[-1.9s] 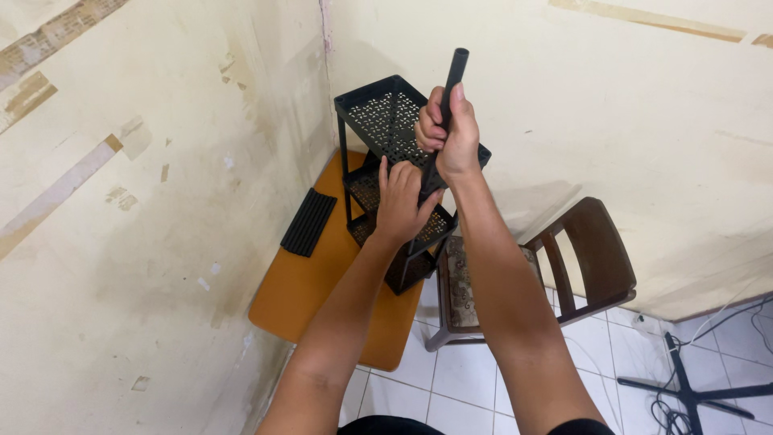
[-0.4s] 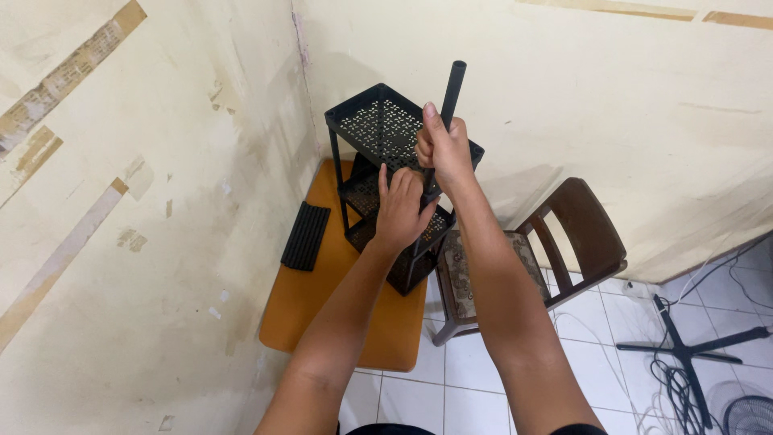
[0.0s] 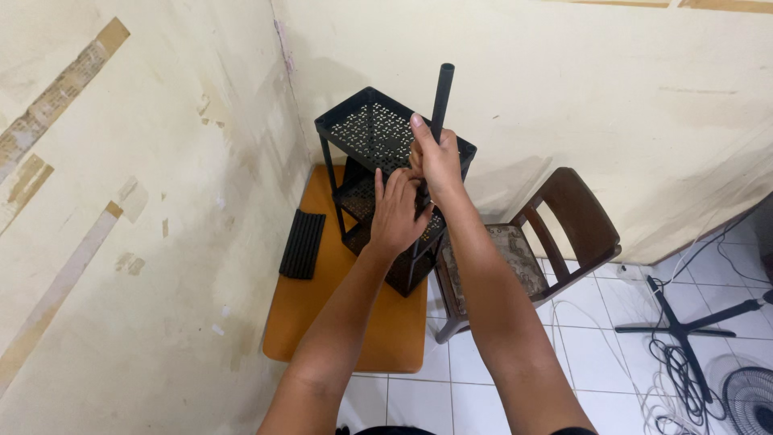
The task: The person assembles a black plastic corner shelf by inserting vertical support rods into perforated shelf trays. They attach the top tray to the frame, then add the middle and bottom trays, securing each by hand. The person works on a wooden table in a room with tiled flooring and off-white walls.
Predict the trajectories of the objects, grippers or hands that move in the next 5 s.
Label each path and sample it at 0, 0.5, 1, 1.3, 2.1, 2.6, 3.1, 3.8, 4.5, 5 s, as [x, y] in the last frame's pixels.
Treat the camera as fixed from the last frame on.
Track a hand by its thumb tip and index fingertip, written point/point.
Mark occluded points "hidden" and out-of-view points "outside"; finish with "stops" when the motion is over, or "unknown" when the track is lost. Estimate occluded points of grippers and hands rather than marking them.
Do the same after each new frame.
left hand: [430, 206]/[418, 185] [422, 204]/[416, 182] [416, 184]/[421, 177] [417, 183]/[421, 180] [421, 183]/[423, 180] [429, 179]/[422, 177] [429, 179]/[420, 180] [434, 182]/[420, 185] [431, 189]/[427, 173] [427, 200]/[420, 187]
right hand: [416, 116]/[428, 153] [429, 114]/[431, 119] [418, 115]/[421, 113] [413, 114]/[425, 104] [421, 95]/[427, 86] [455, 77]/[424, 87] [465, 69]/[434, 105] [451, 91]/[432, 123] [450, 106]/[432, 147] [413, 110]/[422, 142]

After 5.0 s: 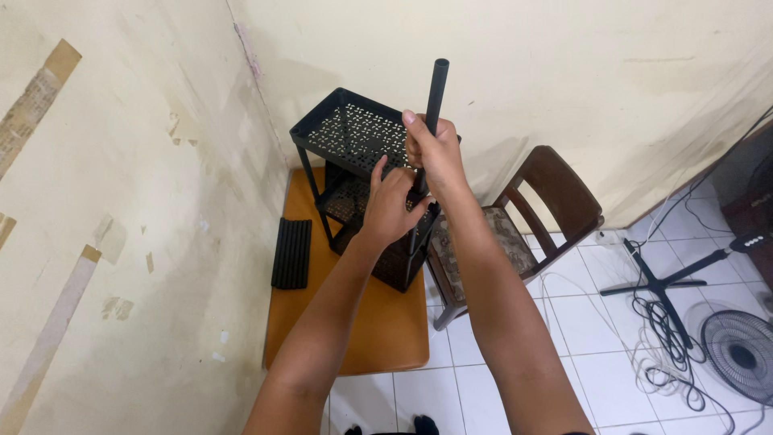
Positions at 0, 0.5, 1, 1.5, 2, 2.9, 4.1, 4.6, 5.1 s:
left hand: [429, 199]/[420, 186] [426, 200]/[421, 183] [427, 199]/[418, 190] [423, 207]/[412, 184] [422, 202]/[411, 176] [416, 204]/[408, 185] [417, 178]/[418, 178] stops
right hand: [409, 109]/[420, 141] [411, 110]/[427, 147] [408, 114]/[421, 145] [410, 112]/[421, 148] [407, 113]/[424, 145] [402, 114]/[408, 140] [400, 115]/[417, 143] [451, 81]/[420, 103] [446, 75]/[417, 112]

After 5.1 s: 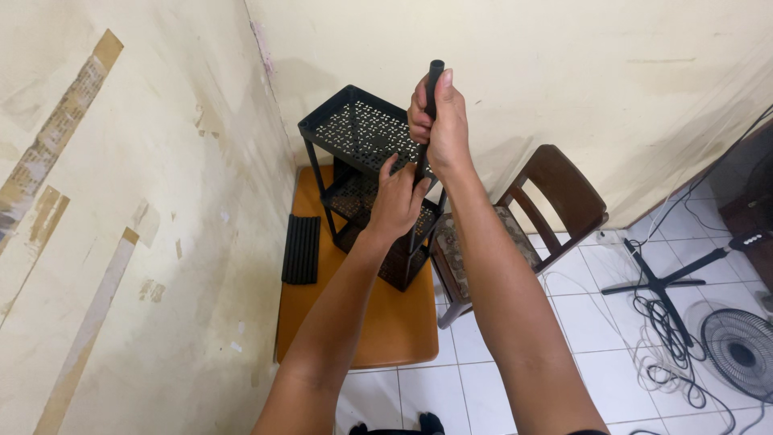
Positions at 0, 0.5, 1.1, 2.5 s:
right hand: [453, 69]/[425, 105] [411, 62]/[431, 109] [407, 72]/[421, 109] [406, 92]/[427, 122]

